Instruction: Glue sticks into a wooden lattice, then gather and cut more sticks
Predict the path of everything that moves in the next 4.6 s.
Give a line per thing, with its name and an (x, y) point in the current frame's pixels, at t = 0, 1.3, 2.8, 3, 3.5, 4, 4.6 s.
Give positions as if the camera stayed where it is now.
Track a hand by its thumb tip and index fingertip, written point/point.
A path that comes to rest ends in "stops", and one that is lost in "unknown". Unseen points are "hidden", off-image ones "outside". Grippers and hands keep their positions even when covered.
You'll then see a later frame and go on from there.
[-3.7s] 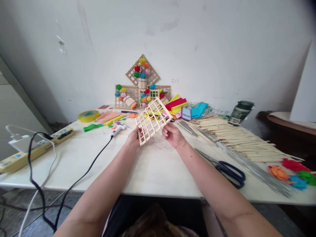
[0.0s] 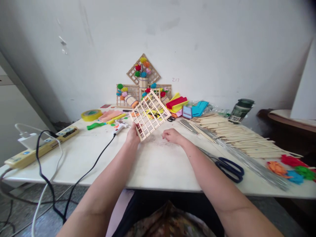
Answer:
wooden stick lattice: (150, 115) (157, 118) (160, 117) (157, 116) (154, 115) (152, 115) (154, 117)
left hand: (135, 122)/(139, 124) (142, 123)/(145, 125) (143, 122)/(146, 125) (141, 122)/(145, 125) (139, 122)/(142, 124) (136, 123)/(140, 124) (140, 124)/(143, 126)
right hand: (162, 136)/(164, 139) (152, 138)/(152, 136) (158, 130)/(159, 132) (157, 126)/(160, 126) (159, 123)/(161, 123) (155, 135)/(156, 134) (158, 134)/(151, 131)

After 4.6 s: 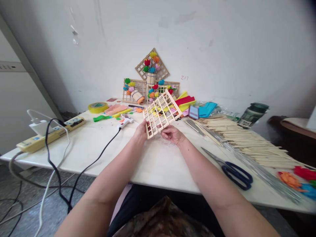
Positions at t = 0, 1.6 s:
wooden stick lattice: (160, 115) (169, 119)
left hand: (146, 121)/(149, 123) (152, 120)/(157, 123)
right hand: (164, 132)/(157, 128) (153, 129)/(154, 129)

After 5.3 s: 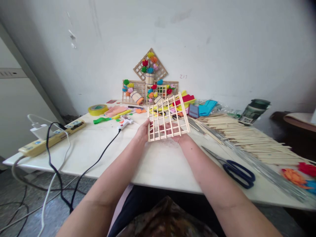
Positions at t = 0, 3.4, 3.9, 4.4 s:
wooden stick lattice: (166, 119) (173, 128) (173, 129) (171, 124)
left hand: (149, 119)/(152, 123) (157, 122)/(159, 126) (158, 123)/(159, 127) unknown

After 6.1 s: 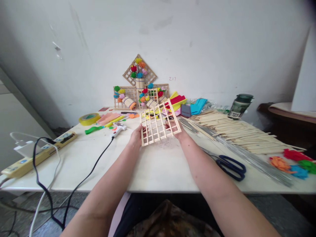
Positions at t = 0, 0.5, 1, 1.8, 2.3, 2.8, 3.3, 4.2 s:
wooden stick lattice: (159, 124) (156, 122) (151, 120) (154, 127) (156, 132) stops
short wooden stick: hidden hidden (181, 117) (177, 118) (166, 122) (160, 125) (158, 124) (158, 124)
right hand: (165, 123)/(168, 123) (172, 115)/(173, 117) (180, 114)/(183, 114) (177, 114)/(178, 118) (165, 120)/(166, 122) (162, 123)/(160, 125) (164, 120)/(161, 122) (163, 120)/(161, 121)

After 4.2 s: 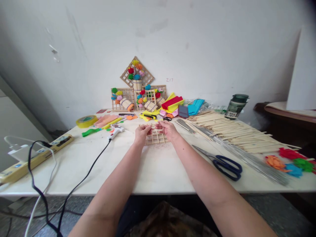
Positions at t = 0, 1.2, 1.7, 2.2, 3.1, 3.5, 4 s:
left hand: (153, 125)/(151, 128) (155, 128)/(157, 130) (151, 128)/(153, 130) (152, 124)/(154, 126) (157, 125)/(157, 127) (156, 126)/(158, 127) (154, 124)/(155, 126)
right hand: (160, 121)/(158, 122) (156, 126)/(156, 129) (154, 129)/(150, 128) (158, 124)/(155, 124) stops

